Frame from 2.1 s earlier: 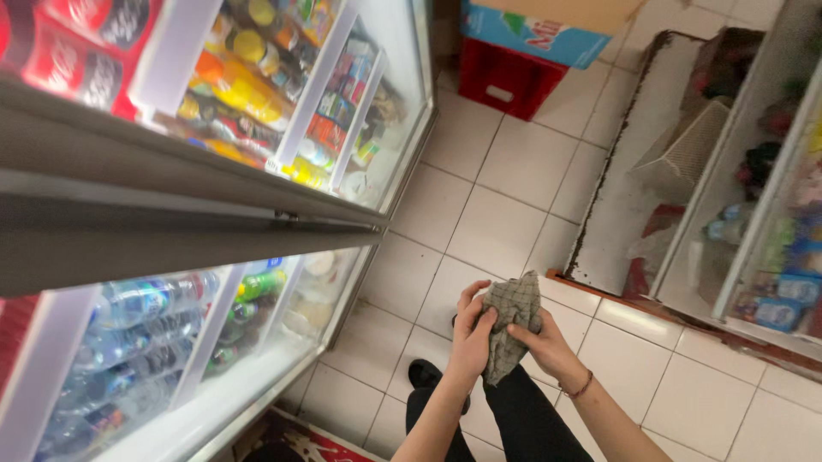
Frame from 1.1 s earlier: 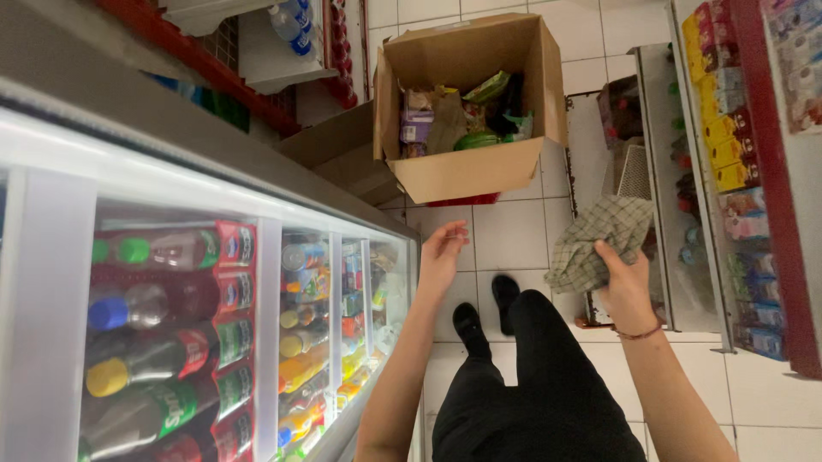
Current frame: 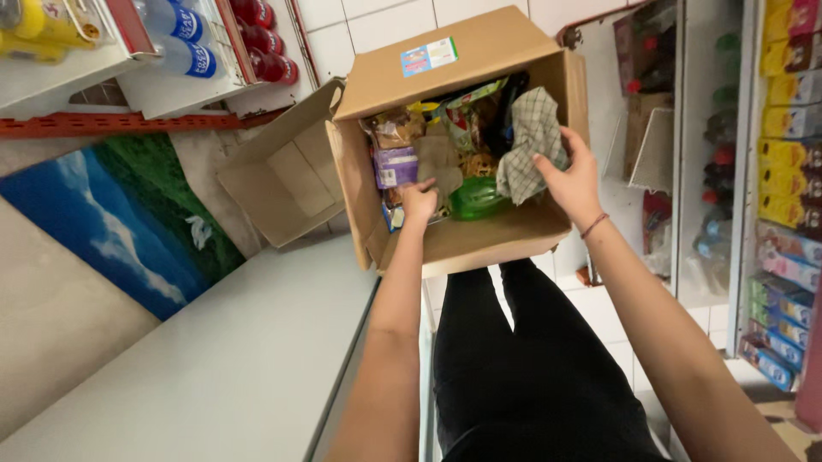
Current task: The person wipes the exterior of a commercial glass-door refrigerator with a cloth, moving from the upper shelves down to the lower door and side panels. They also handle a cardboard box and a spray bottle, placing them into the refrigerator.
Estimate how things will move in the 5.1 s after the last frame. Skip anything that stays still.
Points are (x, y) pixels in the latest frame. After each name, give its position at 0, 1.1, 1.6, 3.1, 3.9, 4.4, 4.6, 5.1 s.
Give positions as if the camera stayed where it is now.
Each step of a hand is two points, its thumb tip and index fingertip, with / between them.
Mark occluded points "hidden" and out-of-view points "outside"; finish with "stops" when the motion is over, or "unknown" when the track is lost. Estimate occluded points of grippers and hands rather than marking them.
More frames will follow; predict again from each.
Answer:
grey checkered cloth: (530, 145) (501, 114) (501, 114) (501, 114) hidden hidden hidden hidden
olive-brown cloth: (439, 160) (654, 217) (819, 428) outside (527, 293) (347, 211) (310, 198) (341, 150)
shallow cardboard tray of drink cartons: outside outside outside outside (696, 313) (487, 204) (455, 188) (460, 185)
left hand: (438, 187)/(436, 174) (634, 239)/(649, 209) (773, 339)/(801, 298) outside (538, 317)/(530, 277) (376, 240)/(365, 213) (343, 227)/(331, 201) (360, 173)/(344, 141)
right hand: (536, 157)/(554, 129) (628, 255)/(651, 241) outside outside (741, 433)/(790, 405) (551, 271)/(565, 238) (513, 249)/(506, 238) (496, 242)/(488, 247)

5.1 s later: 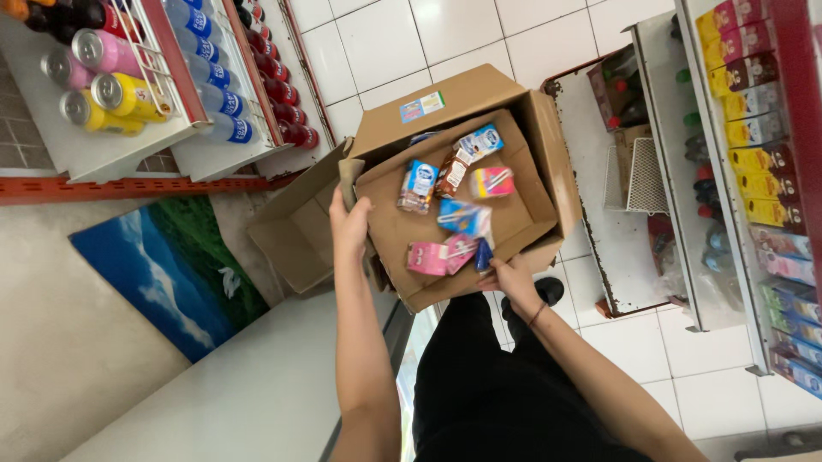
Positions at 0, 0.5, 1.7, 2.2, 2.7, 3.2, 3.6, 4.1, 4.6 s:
olive-brown cloth: (349, 182) (376, 161) (441, 186) (438, 194) (439, 195) (437, 194) (442, 192) (445, 189) (454, 197)
large cardboard box: (462, 182) (462, 182) (451, 181) (449, 188) (454, 180) (449, 187) (445, 183) (450, 192) (449, 199)
shallow cardboard tray of drink cartons: (453, 208) (464, 194) (449, 185) (443, 196) (445, 200) (441, 192) (440, 195) (448, 193) (459, 201)
left hand: (365, 198)/(351, 175) (394, 166)/(372, 151) (429, 229)/(413, 217) (477, 256)/(431, 270) (478, 250)/(437, 283) (472, 243)/(446, 275) (524, 206)/(514, 244) (529, 131)/(559, 158) (537, 131)/(558, 152)
right hand: (492, 257)/(486, 263) (521, 225)/(523, 224) (524, 104)/(520, 99) (492, 93)/(484, 90) (414, 109)/(406, 111) (367, 121)/(361, 131) (361, 172)/(349, 182) (359, 194)/(355, 211) (373, 210)/(370, 231)

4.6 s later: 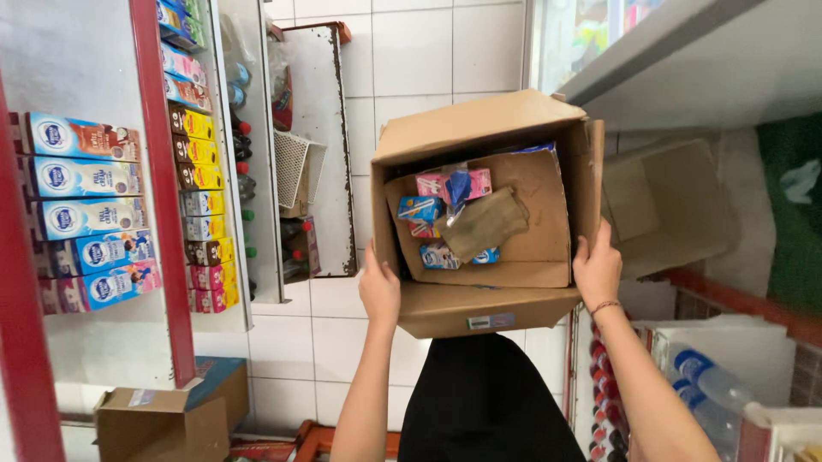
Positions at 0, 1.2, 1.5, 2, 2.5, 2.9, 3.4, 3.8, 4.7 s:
olive-brown cloth: (483, 223) (417, 100) (411, 66) outside outside outside outside outside outside
large cardboard box: (485, 216) (418, 77) (412, 39) outside outside outside outside outside outside
shallow cardboard tray of drink cartons: (479, 218) (410, 89) (405, 49) outside outside outside outside outside outside
glass refrigerator door: (597, 38) (597, 38) (597, 38) (597, 38) (597, 38) (597, 38) (597, 38) (597, 38) outside
left hand: (384, 263)/(369, 238) (317, 136)/(303, 113) (310, 100)/(297, 79) outside outside outside outside outside outside
right hand: (582, 236)/(597, 213) (517, 105)/(531, 78) (513, 74)/(528, 46) outside outside outside outside outside outside

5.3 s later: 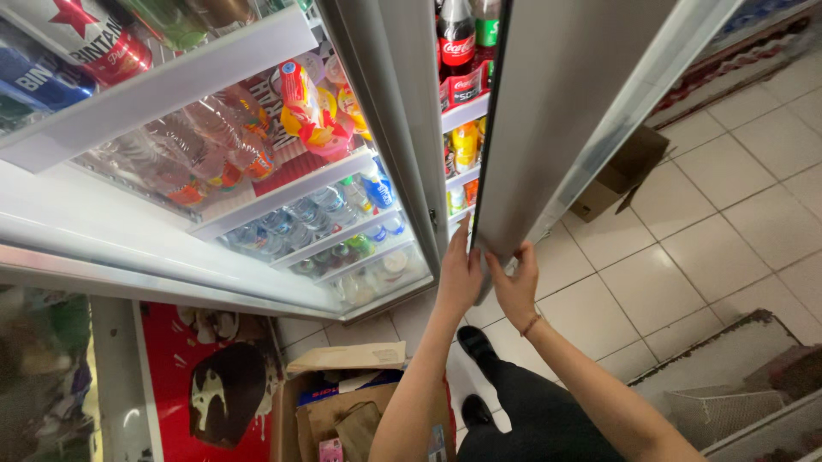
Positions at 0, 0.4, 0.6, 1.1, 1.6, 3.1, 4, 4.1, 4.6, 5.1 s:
olive-brown cloth: (360, 429) (360, 429) (360, 429) (360, 429) (360, 429) (395, 400) (434, 384) (432, 383) (423, 391) (434, 369)
large cardboard box: (362, 417) (362, 417) (362, 417) (362, 417) (362, 417) (390, 416) (433, 390) (431, 388) (423, 395) (434, 368)
shallow cardboard tray of drink cartons: (349, 424) (349, 424) (349, 424) (349, 424) (349, 424) (392, 416) (430, 395) (428, 393) (421, 400) (435, 373)
glass refrigerator door: (578, 128) (720, 180) (761, 196) (782, 224) (680, 235) (571, 263) (588, 257) (590, 254) (589, 252) (596, 257)
left hand: (474, 252)/(470, 218) (578, 325)/(598, 296) (626, 341)/(659, 313) (733, 362)/(776, 327) (715, 358)/(750, 327) (484, 446)/outside (517, 449)/(518, 454) (516, 449)/(519, 455) (488, 456)/(485, 461) outside
right hand: (490, 255)/(504, 248) (592, 334)/(642, 318) (629, 351)/(687, 347) (618, 332)/(628, 311) (588, 301)/(582, 287) (516, 282)/(517, 277) (511, 285)/(515, 280) (512, 285)/(516, 280) (509, 295)/(512, 286) (512, 306)/(516, 291)

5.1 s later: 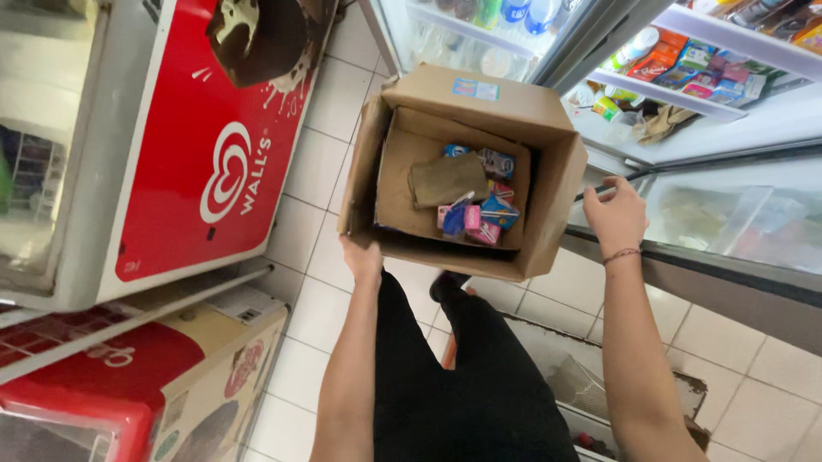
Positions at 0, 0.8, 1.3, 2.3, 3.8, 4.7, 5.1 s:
olive-brown cloth: (448, 180) (490, 145) (476, 151) (469, 168) (575, 202) (627, 201) (622, 206)
large cardboard box: (460, 173) (509, 143) (486, 134) (490, 148) (634, 202) (713, 204) (690, 216)
shallow cardboard tray of drink cartons: (452, 180) (500, 137) (481, 137) (480, 158) (616, 197) (685, 202) (669, 210)
glass refrigerator door: (726, 225) (814, 310) stops
left hand: (369, 237)/(346, 225) (386, 194)/(387, 152) (389, 185)/(385, 160) (377, 183)/(374, 170) (564, 108)/(564, 99) (607, 119)/(603, 109) (615, 124)/(619, 114)
right hand: (588, 189)/(605, 181) (589, 202)/(622, 195) (567, 205)/(570, 181) (563, 222)/(563, 191) (639, 296)/(653, 282) (645, 297)/(689, 320) (619, 293)/(612, 303)

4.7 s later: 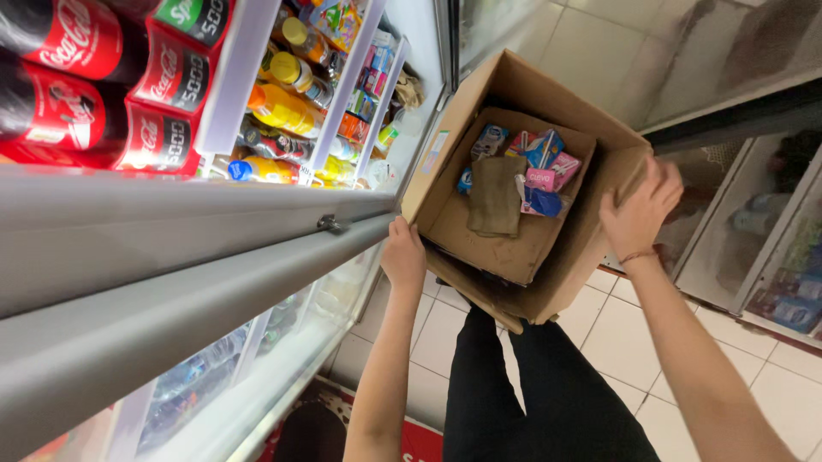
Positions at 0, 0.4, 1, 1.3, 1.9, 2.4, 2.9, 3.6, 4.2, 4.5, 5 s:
olive-brown cloth: (496, 196) (500, 190) (519, 173) (526, 182) (533, 211) (533, 219) (553, 186) (567, 186) (555, 168) (547, 170) (546, 170)
large cardboard box: (516, 187) (519, 187) (546, 168) (546, 182) (542, 216) (545, 219) (558, 177) (563, 177) (553, 157) (556, 164) (551, 166)
shallow cardboard tray of drink cartons: (509, 195) (510, 191) (529, 171) (538, 176) (540, 207) (540, 216) (560, 184) (573, 182) (565, 162) (554, 165) (552, 161)
left hand: (414, 224)/(405, 228) (419, 216)/(410, 209) (440, 219)/(433, 220) (452, 243)/(444, 241) (459, 279)/(450, 275) (463, 249)/(454, 226) (480, 200)/(476, 185) (497, 192)/(490, 177) (487, 177)/(487, 139) (558, 255)/(565, 243) (566, 251)/(575, 245)
right hand: (609, 189)/(644, 157) (600, 203)/(611, 205) (629, 179)/(640, 183) (638, 180)/(651, 183) (633, 204)/(645, 204) (625, 236)/(649, 226) (637, 248)/(646, 237) (641, 241)/(648, 234) (617, 242)/(626, 233) (626, 242)/(640, 231) (588, 203)/(597, 205)

